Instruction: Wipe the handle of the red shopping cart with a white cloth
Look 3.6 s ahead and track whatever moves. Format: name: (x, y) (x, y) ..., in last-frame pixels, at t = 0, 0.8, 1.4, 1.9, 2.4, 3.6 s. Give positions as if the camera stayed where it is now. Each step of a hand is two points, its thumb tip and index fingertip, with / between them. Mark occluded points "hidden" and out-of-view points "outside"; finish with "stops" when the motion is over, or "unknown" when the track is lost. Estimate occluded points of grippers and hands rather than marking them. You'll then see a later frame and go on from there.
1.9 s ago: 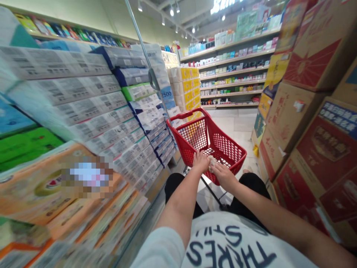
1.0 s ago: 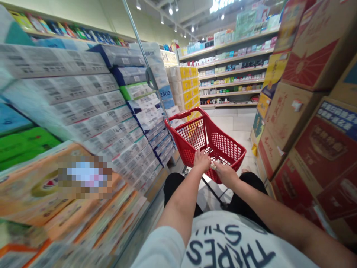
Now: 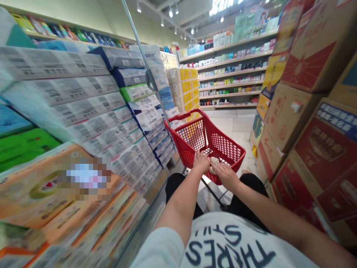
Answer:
right hand: (219, 172)/(212, 165) (219, 171)/(213, 165) (220, 171)/(214, 165) (214, 169)/(216, 168) stops

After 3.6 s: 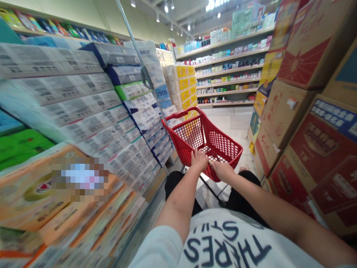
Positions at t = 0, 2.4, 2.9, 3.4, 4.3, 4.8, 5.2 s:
red shopping cart: (202, 143) hidden (210, 144) (209, 144) (211, 138) (213, 139) (216, 138)
small white cloth: (211, 162) (206, 169) (209, 166) (206, 166) (215, 161) (205, 163) (206, 159)
right hand: (211, 164)/(212, 163) (210, 171)/(206, 167) (212, 168)/(208, 163) (211, 170)/(205, 163) (222, 162)/(225, 161) (212, 163)/(216, 164) (217, 161)/(219, 162)

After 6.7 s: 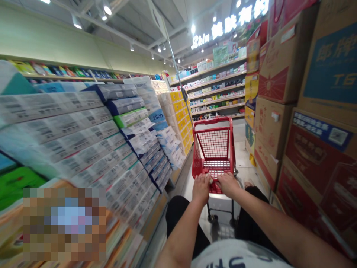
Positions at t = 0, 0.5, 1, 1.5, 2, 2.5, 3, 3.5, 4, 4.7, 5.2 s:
left hand: (207, 184)/(209, 175) (203, 182)/(205, 174) (206, 183)/(208, 175) (211, 181)/(212, 172) (206, 176)/(206, 175) (207, 178)/(205, 180) stops
right hand: (217, 181)/(218, 181) (215, 181)/(217, 182) (216, 182)/(217, 182) (215, 185)/(212, 171) (217, 183)/(213, 178) stops

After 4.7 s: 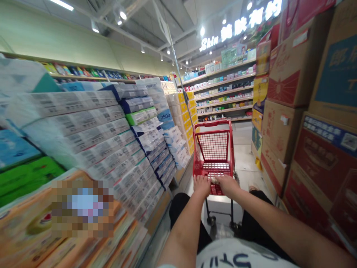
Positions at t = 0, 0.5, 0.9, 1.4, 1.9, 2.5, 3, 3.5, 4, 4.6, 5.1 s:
right hand: (221, 184)/(214, 177) (220, 183)/(214, 178) (222, 184)/(214, 177) (222, 184)/(218, 183) (221, 184)/(216, 183) (227, 186)/(217, 181) (227, 183)/(218, 179) (226, 181)/(220, 178) (224, 180)/(221, 179) stops

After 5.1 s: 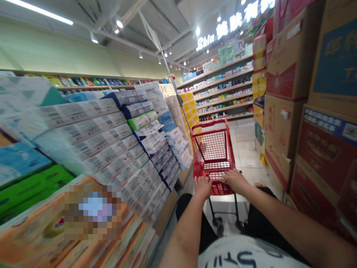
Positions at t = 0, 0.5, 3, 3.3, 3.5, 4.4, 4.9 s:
red shopping cart: (213, 157) (213, 158) (204, 155) (202, 155) (205, 155) (221, 154) (221, 154)
small white cloth: (223, 179) (221, 179) (210, 179) (212, 171) (213, 174) (216, 175) (215, 178)
left hand: (212, 180)/(209, 180) (213, 182)/(209, 182) (203, 176)/(203, 180) (201, 176)/(202, 181) (202, 176)/(203, 181) (213, 176)/(213, 180) (215, 180)/(213, 180)
right hand: (224, 180)/(223, 180) (222, 179)/(222, 179) (213, 182)/(208, 179) (214, 169)/(212, 170) (213, 175)/(216, 177) (220, 176)/(217, 176) (221, 179)/(215, 177)

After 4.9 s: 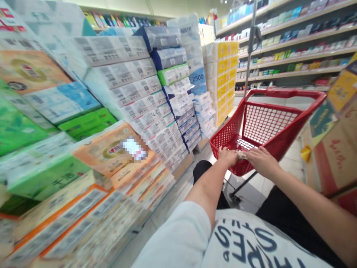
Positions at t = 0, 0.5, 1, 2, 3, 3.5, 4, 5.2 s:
red shopping cart: (258, 132) (256, 134) (252, 134) (250, 135) stops
small white cloth: (242, 155) (237, 157) (237, 155) (242, 152) (243, 150) (244, 151) (249, 147) (243, 146)
left hand: (239, 157)/(237, 156) (237, 161)/(235, 157) (233, 156)/(233, 155) (233, 154)/(232, 156) (233, 154)/(231, 156) (238, 155)/(235, 154) (245, 153)/(242, 154) (236, 148)/(234, 152)
right hand: (249, 158)/(242, 154) (238, 164)/(235, 158) (239, 158)/(237, 154) (247, 157)/(242, 152) (249, 156)/(244, 152) (252, 152)/(244, 150) (253, 151)/(247, 150) (247, 149)/(241, 148)

